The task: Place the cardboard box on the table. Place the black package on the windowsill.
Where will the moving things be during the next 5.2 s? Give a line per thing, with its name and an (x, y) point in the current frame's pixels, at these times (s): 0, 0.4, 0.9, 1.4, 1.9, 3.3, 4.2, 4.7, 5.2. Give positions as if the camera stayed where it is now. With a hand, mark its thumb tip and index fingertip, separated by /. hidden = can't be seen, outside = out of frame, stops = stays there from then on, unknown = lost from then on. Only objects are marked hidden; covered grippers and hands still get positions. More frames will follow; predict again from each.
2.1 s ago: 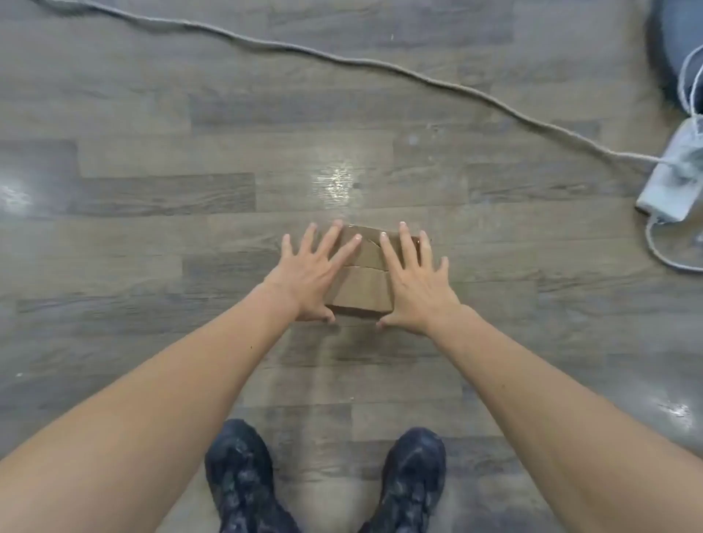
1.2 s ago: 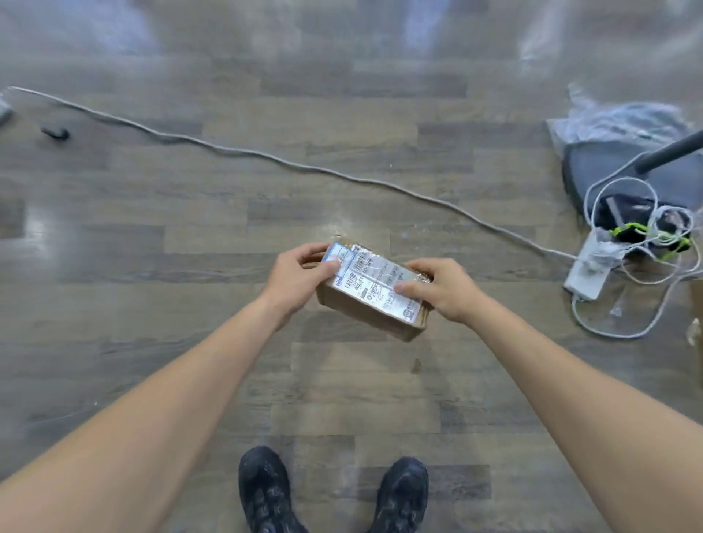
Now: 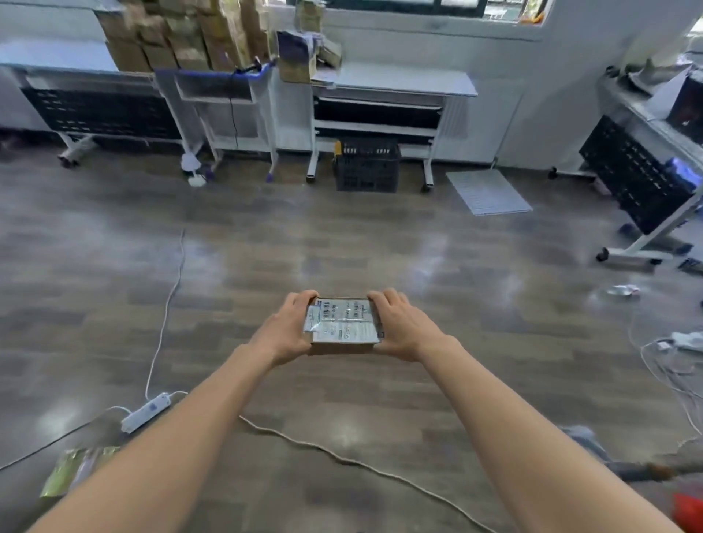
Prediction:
small cardboard box with white label: (343, 324) (359, 200) (351, 91) (352, 62) (347, 48) (333, 21) (312, 11) stops
left hand: (322, 346)/(319, 296) (348, 198)/(343, 173) (342, 85)/(339, 66) (342, 54)/(342, 40) (339, 42)/(338, 27) (332, 5)/(323, 4) (304, 13)/outside (302, 10)/outside outside
right hand: (370, 344)/(369, 293) (375, 201)/(374, 174) (366, 89)/(364, 66) (362, 58)/(361, 40) (355, 44)/(354, 28) (343, 14)/(333, 6) (322, 13)/outside (325, 15)/outside (335, 18)/(334, 4)

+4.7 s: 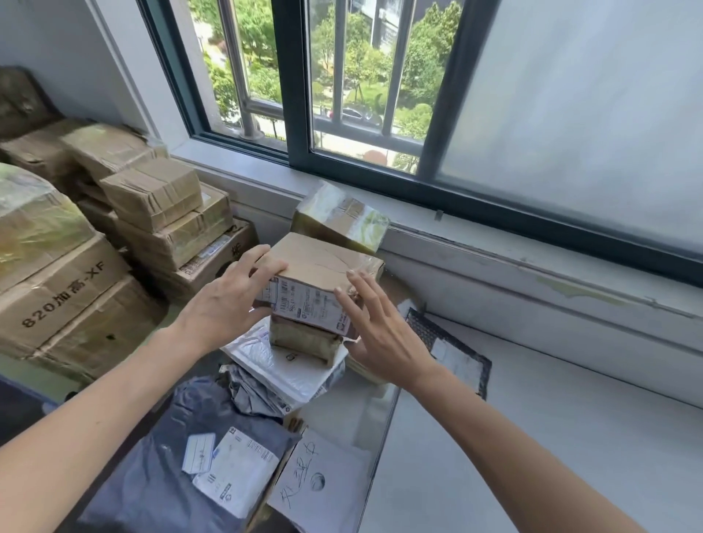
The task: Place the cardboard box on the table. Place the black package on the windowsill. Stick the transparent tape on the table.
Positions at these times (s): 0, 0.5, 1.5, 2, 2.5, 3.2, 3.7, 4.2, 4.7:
small cardboard box with white label: (319, 281) (290, 265) stops
black bubble mailer: (453, 356) (453, 356) (470, 380) (499, 268) (356, 210) (337, 210) stops
left hand: (268, 312)/(280, 263) (319, 302)/(315, 270) (442, 366)/(425, 350) unknown
right hand: (354, 335)/(340, 287) (395, 337)/(404, 289) (518, 394)/(521, 395) (555, 303)/(554, 304) (415, 228)/(413, 228) (434, 247)/(430, 252) (465, 334)/(468, 343) (420, 380)/(405, 378) (422, 375)/(404, 376)

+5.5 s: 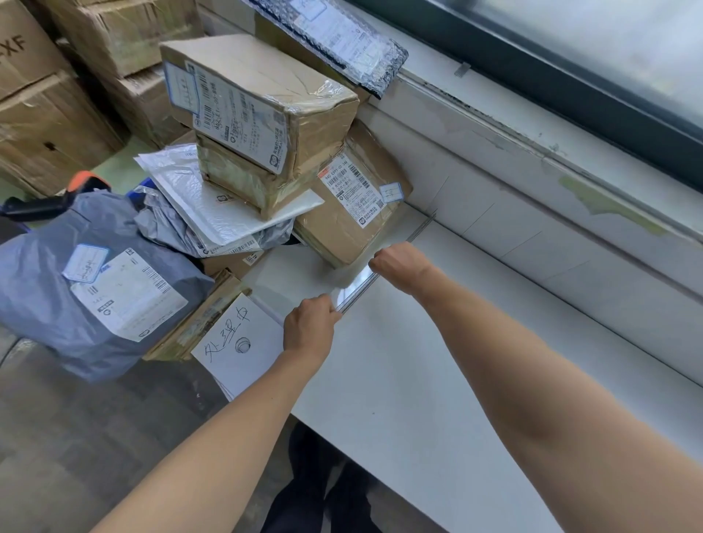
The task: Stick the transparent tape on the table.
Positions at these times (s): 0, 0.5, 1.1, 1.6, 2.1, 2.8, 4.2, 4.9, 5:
transparent strip: (349, 292) (340, 282) (435, 345) (544, 442) (676, 515) outside outside stops
left hand: (332, 309)/(327, 317) (327, 284)/(322, 290) (416, 371)/(415, 367) (513, 471)/(520, 477) outside outside outside outside outside
right hand: (396, 258)/(388, 267) (393, 241)/(378, 242) (487, 316)/(473, 319) (581, 406)/(569, 413) (689, 450)/(668, 439) outside outside outside outside

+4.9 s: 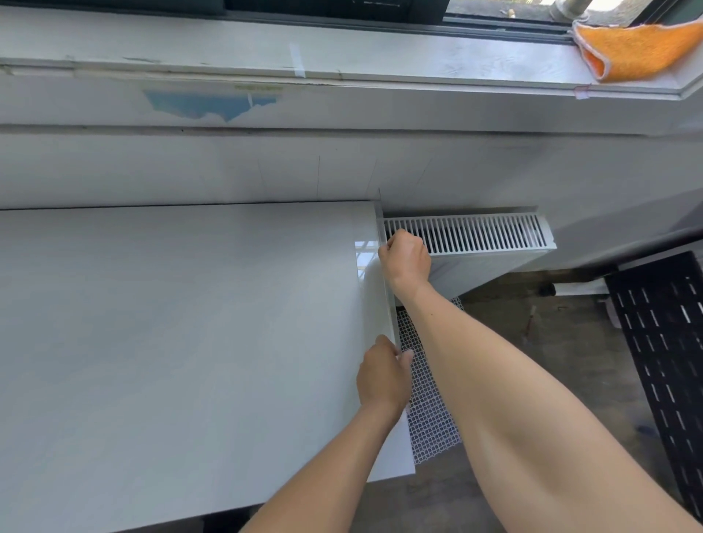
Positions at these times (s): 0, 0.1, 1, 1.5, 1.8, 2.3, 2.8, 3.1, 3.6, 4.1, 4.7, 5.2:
transparent strip: hidden hidden hidden hidden hidden hidden outside outside outside outside (175, 324) (232, 307)
left hand: (404, 351)/(395, 355) (400, 341)/(389, 350) (398, 334)/(388, 359) (206, 238)/(183, 228) (25, 266)/outside outside outside outside outside outside (180, 355)/(182, 356) (236, 334)/(241, 335)
right hand: (393, 245)/(393, 250) (394, 244)/(394, 252) (393, 240)/(396, 247) (247, 216)/(259, 197) (92, 247)/(118, 227) outside outside outside outside outside (208, 283)/(195, 284) (262, 264)/(257, 272)

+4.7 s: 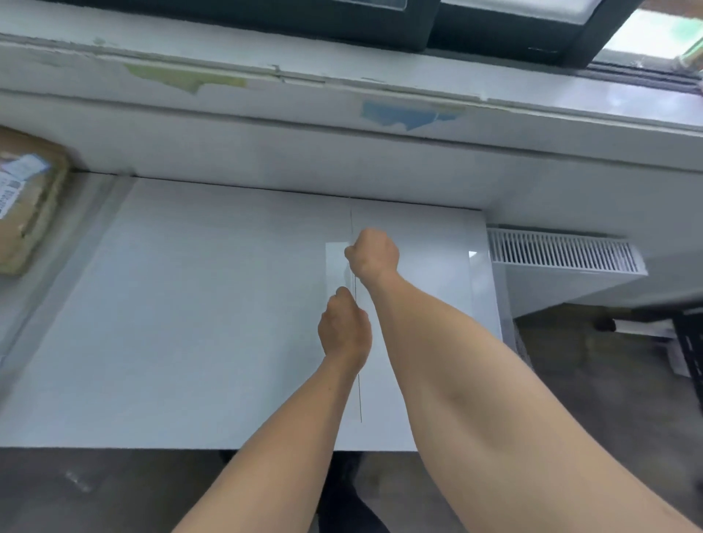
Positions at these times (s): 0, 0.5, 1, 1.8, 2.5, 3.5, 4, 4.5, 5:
transparent strip: (343, 286) (379, 281) (386, 285) (387, 282) (388, 281) (390, 280) (388, 280) (387, 278) (381, 280)
left hand: (346, 311)/(350, 311) (385, 303)/(390, 304) (395, 306)/(396, 306) (397, 300)/(392, 298) (399, 301)/(395, 299) (395, 301)/(392, 299) (391, 301)/(391, 300) (400, 284)/(390, 290) (241, 207)/(219, 211)
right hand: (365, 257)/(364, 256) (402, 250)/(405, 254) (409, 252)/(408, 259) (407, 248)/(409, 255) (410, 249)/(412, 254) (410, 251)/(411, 254) (410, 251)/(411, 254) (404, 233)/(412, 242) (284, 193)/(302, 189)

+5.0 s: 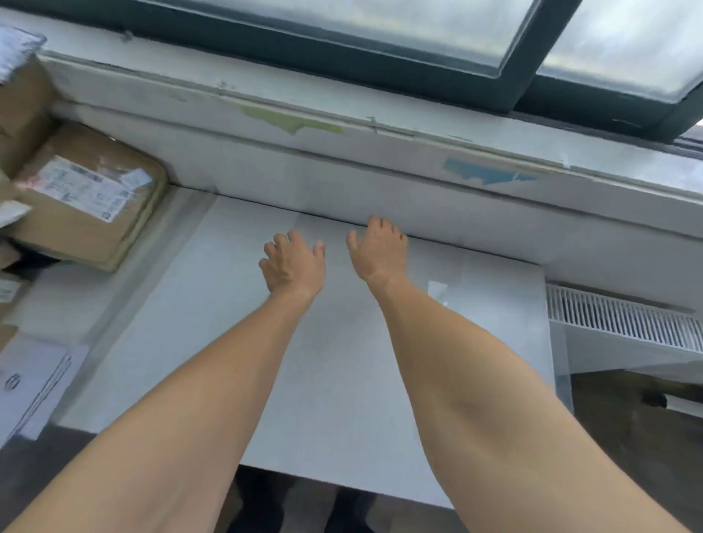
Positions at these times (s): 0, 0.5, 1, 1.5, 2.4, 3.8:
long transparent strip: hidden hidden (114, 285) (111, 277) (172, 296) (309, 321)
left hand: (317, 240)/(294, 240) (124, 258)/(109, 259) (99, 315)/(120, 306) (107, 301)/(114, 298) (177, 317)/(186, 312) (309, 334)/(312, 339)
right hand: (356, 230)/(370, 227) (165, 225)/(189, 221) (150, 256)/(159, 266) (149, 251)/(143, 257) (215, 262)/(211, 271) (337, 288)/(334, 300)

